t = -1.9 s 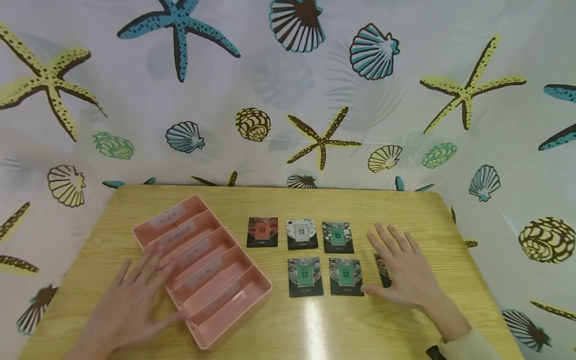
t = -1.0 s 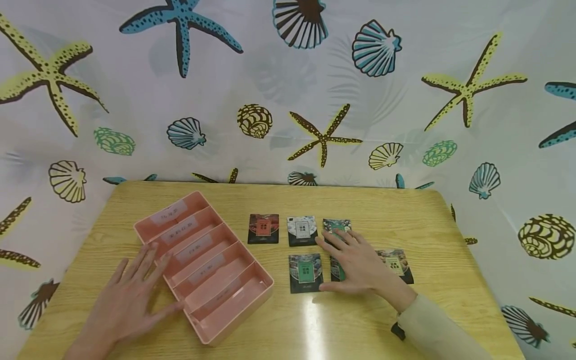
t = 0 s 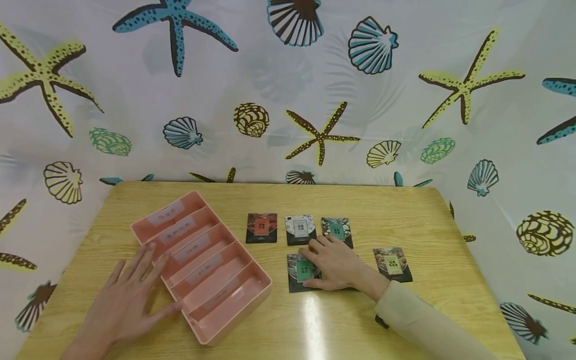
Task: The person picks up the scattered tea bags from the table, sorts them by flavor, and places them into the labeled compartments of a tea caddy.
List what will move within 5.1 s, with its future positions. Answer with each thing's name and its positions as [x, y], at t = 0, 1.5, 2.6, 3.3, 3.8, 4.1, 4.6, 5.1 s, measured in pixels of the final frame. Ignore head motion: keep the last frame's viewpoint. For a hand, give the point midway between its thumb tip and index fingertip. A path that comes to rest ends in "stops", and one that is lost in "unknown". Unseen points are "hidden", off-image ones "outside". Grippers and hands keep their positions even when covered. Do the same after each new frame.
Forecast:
green tea bag: [303, 272] [301, 271] [274, 266] [235, 297] [231, 308] [231, 298] stops
right hand: [285, 258] [284, 256] [268, 251] [232, 275] [225, 286] [235, 280] [270, 268] [300, 260]

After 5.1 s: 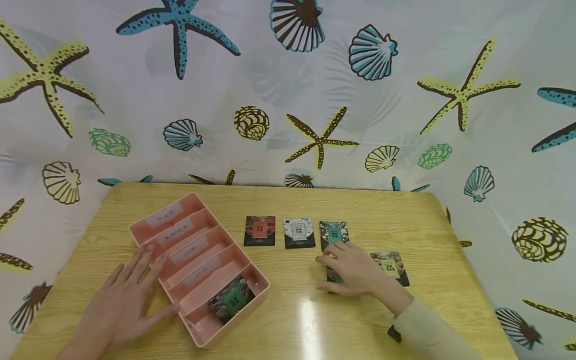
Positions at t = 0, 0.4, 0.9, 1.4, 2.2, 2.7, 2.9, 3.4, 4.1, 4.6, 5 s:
green tea bag: [334, 275] [341, 273] [342, 275] [339, 278] [318, 265] [290, 265] [272, 268] [240, 288] [226, 299] [233, 298] [233, 298]
right hand: [298, 263] [312, 260] [316, 262] [314, 259] [301, 254] [281, 254] [266, 257] [240, 272] [228, 288] [251, 273] [285, 260]

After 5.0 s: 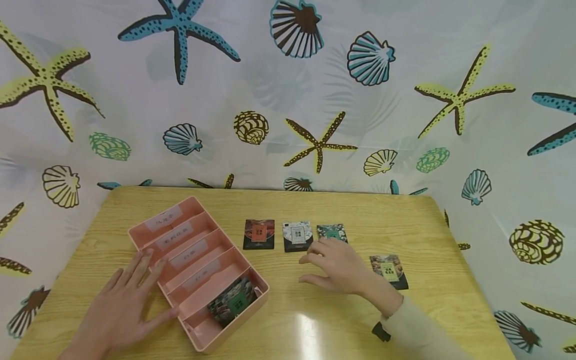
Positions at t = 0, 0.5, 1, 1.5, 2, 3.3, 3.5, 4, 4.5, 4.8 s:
yellow tea bag: [389, 271] [389, 271] [389, 271] [385, 273] [386, 272] [386, 270] [384, 271] [360, 259] [327, 252] [312, 243]
right hand: [284, 263] [318, 256] [341, 256] [350, 259] [353, 259] [351, 253] [350, 252] [337, 248] [308, 241] [293, 235]

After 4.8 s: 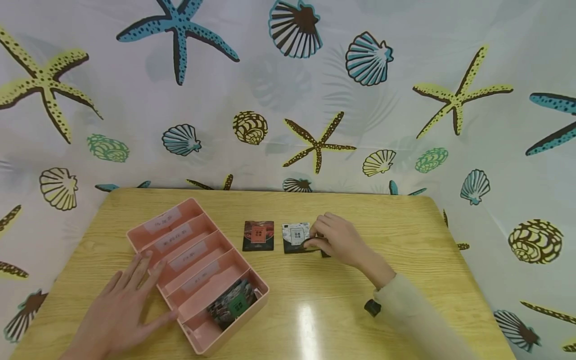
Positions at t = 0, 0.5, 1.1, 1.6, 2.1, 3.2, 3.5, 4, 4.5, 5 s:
yellow tea bag: [311, 243] [283, 235] [235, 228] [203, 225] [182, 217] [151, 234] stops
right hand: [292, 236] [266, 227] [228, 220] [198, 215] [177, 208] [167, 220] [179, 216] [202, 213] [227, 218] [240, 224]

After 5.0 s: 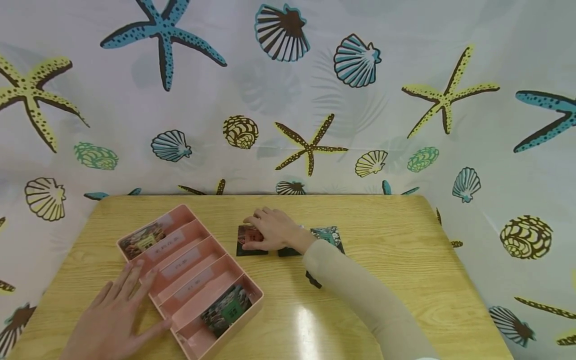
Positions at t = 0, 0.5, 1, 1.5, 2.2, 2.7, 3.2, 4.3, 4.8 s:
red tea bag: [251, 239] [250, 238] [251, 239] [250, 239] [247, 235] [238, 229] [217, 246] [213, 300] [215, 300]
right hand: [234, 228] [237, 232] [237, 230] [237, 225] [235, 226] [230, 223] [214, 236] [205, 273] [224, 247]

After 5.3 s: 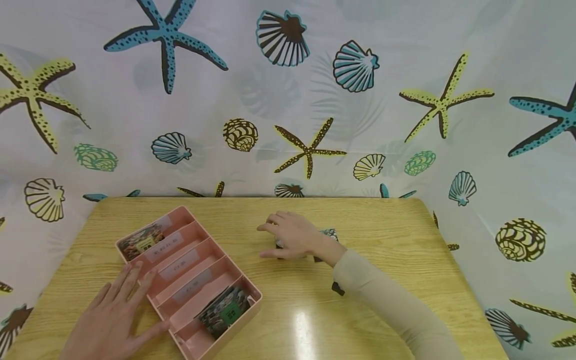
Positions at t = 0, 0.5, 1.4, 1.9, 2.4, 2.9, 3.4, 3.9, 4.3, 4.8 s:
white tea bag: [284, 244] [286, 241] [288, 243] [288, 244] [289, 246] [284, 239] [269, 236] [242, 236] [218, 244] [197, 258]
right hand: [247, 235] [260, 233] [266, 234] [267, 232] [265, 231] [264, 228] [251, 223] [228, 222] [207, 231] [187, 242]

